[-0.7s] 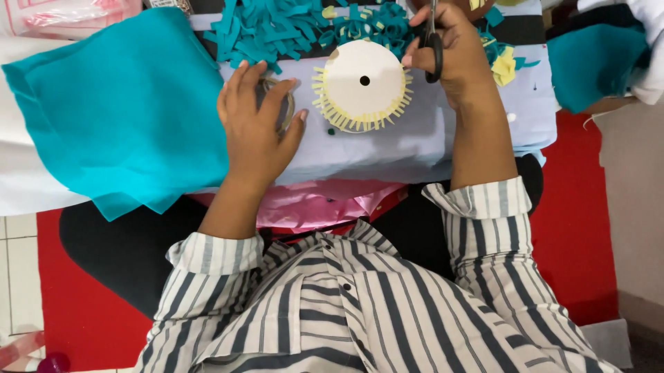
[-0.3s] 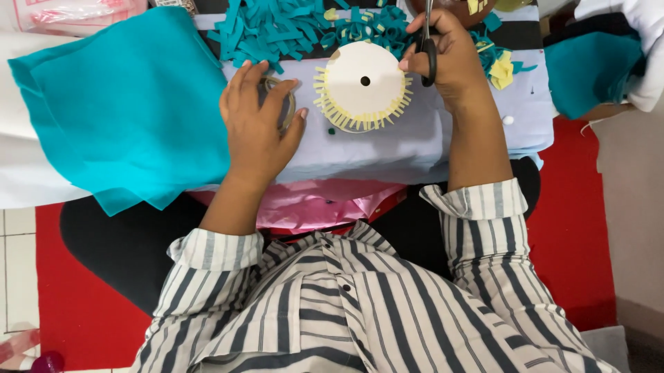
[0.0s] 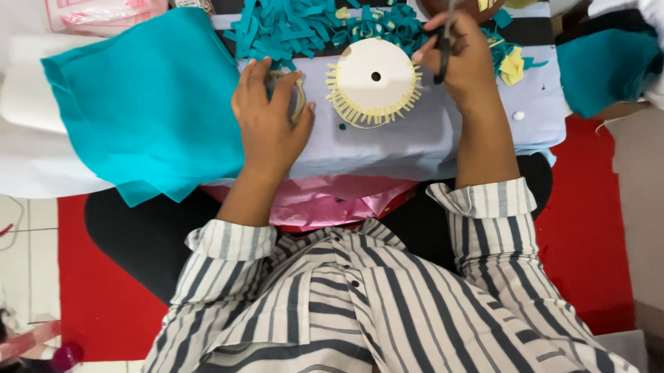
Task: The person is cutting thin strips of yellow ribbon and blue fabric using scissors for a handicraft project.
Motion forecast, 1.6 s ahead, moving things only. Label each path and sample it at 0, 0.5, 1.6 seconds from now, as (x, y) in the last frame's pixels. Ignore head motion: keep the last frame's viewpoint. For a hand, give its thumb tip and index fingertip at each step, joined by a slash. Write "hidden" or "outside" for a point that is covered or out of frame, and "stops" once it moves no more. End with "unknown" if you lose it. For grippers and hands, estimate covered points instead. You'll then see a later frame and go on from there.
black-handled scissors: (444, 47) (396, 160) (358, 158)
roll of yellow tape: (287, 97) (296, 101) (316, 130)
left hand: (309, 104)/(296, 74) (319, 122)/(277, 51) (339, 158)/(295, 61)
right hand: (419, 55)/(432, 26) (373, 152)/(389, 131) (338, 177)/(344, 150)

